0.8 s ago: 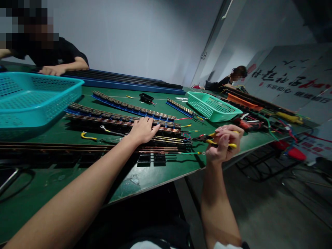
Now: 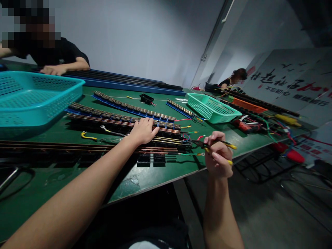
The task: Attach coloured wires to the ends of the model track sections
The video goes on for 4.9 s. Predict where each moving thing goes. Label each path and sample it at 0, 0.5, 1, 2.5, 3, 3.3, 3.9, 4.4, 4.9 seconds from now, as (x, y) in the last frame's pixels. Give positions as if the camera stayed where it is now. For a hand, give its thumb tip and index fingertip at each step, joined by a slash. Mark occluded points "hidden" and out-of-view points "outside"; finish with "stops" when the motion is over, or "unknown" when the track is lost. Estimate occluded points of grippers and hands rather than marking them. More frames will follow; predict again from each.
yellow-handled pliers: (210, 147) (213, 146) (207, 145) (207, 147) (207, 144) (214, 158) (201, 164) (198, 170) (199, 167)
green wire with yellow ring terminal: (191, 154) (191, 154) (191, 154) (191, 154) (191, 154) (191, 154) (188, 154) (193, 147) (190, 154)
right hand: (213, 155)/(212, 156) (213, 156)/(211, 154) (214, 145)/(220, 147) (210, 148)/(224, 144) (212, 148)/(212, 148) (219, 165)/(221, 164) (207, 167)/(207, 170) (191, 171)/(193, 176) (202, 172)/(201, 174)

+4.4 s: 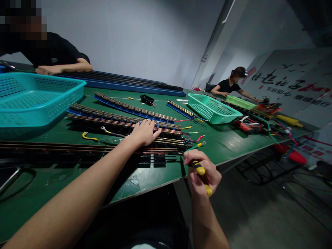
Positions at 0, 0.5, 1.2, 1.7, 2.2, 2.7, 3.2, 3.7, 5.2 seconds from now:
yellow-handled pliers: (199, 171) (199, 168) (212, 120) (193, 118) (186, 122) (192, 120) (205, 125) (206, 126) (199, 126)
green wire with yellow ring terminal: (193, 148) (191, 155) stops
right hand: (192, 172)/(193, 177) (202, 173)/(202, 175) (221, 119)/(222, 119) (195, 115)/(197, 116) (183, 127)/(188, 127) (189, 118)/(194, 121) (207, 122)/(211, 124) (215, 122)/(216, 124) (199, 123)/(202, 128)

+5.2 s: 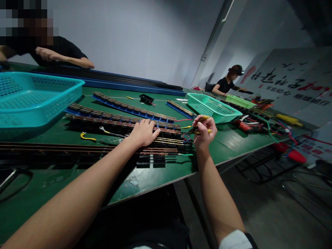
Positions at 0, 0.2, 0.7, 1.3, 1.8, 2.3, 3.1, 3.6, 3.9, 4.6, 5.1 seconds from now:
yellow-handled pliers: (199, 125) (200, 125) (198, 126) (184, 136) (204, 126) (205, 130) (204, 127) (215, 141) (208, 143) (203, 148) (210, 147)
right hand: (198, 123)/(202, 128) (200, 123)/(204, 126) (200, 122)/(204, 125) (181, 145)/(176, 136) (203, 124)/(206, 120) (207, 131)/(218, 119) (206, 126)/(208, 124) (219, 145)/(223, 140) (209, 145)/(210, 145) (200, 160)/(204, 156) (221, 148)/(219, 149)

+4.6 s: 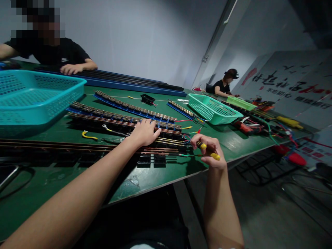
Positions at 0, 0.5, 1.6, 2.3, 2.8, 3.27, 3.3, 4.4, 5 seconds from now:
yellow-handled pliers: (204, 149) (211, 148) (204, 165) (203, 166) (201, 171) (217, 148) (216, 143) (184, 115) (185, 117)
red wire with terminal: (198, 133) (199, 141) stops
right hand: (201, 160)/(205, 157) (222, 148)/(220, 150) (216, 169)/(215, 170) (202, 172)/(204, 173) (190, 176)/(198, 176) (226, 157)/(227, 153) (224, 149)/(226, 146) (183, 108)/(182, 112) (178, 113)/(182, 118)

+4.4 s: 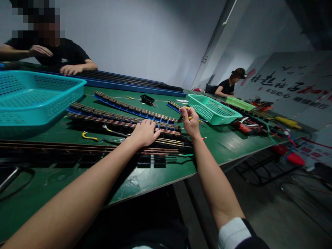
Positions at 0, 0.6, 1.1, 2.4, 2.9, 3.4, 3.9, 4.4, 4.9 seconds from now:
yellow-handled pliers: (184, 116) (185, 118) (200, 116) (188, 121) (199, 122) (206, 133) (204, 137) (200, 139) (202, 140)
right hand: (183, 109)/(182, 113) (178, 113)/(182, 118) (209, 109)/(204, 110) (182, 119)/(189, 123) (205, 114)/(202, 118) (221, 130)/(216, 134) (212, 132)/(210, 138) (197, 136)/(203, 143) (198, 136)/(203, 144)

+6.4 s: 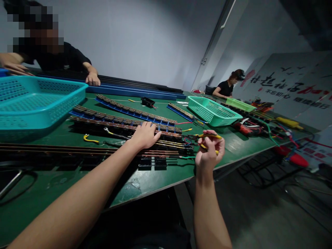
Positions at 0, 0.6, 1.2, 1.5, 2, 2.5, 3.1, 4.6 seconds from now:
yellow-handled pliers: (205, 140) (207, 139) (209, 148) (213, 149) (208, 156) (211, 152) (216, 156) (205, 166)
red wire with terminal: (192, 141) (192, 141) (192, 141) (202, 142) (199, 138) (201, 141) stops
right hand: (207, 138)/(213, 143) (208, 138)/(214, 141) (212, 149)/(218, 152) (208, 154)/(215, 156) (205, 163)/(208, 165) (210, 154)/(213, 157) (219, 161)/(231, 164) (203, 170)/(208, 174)

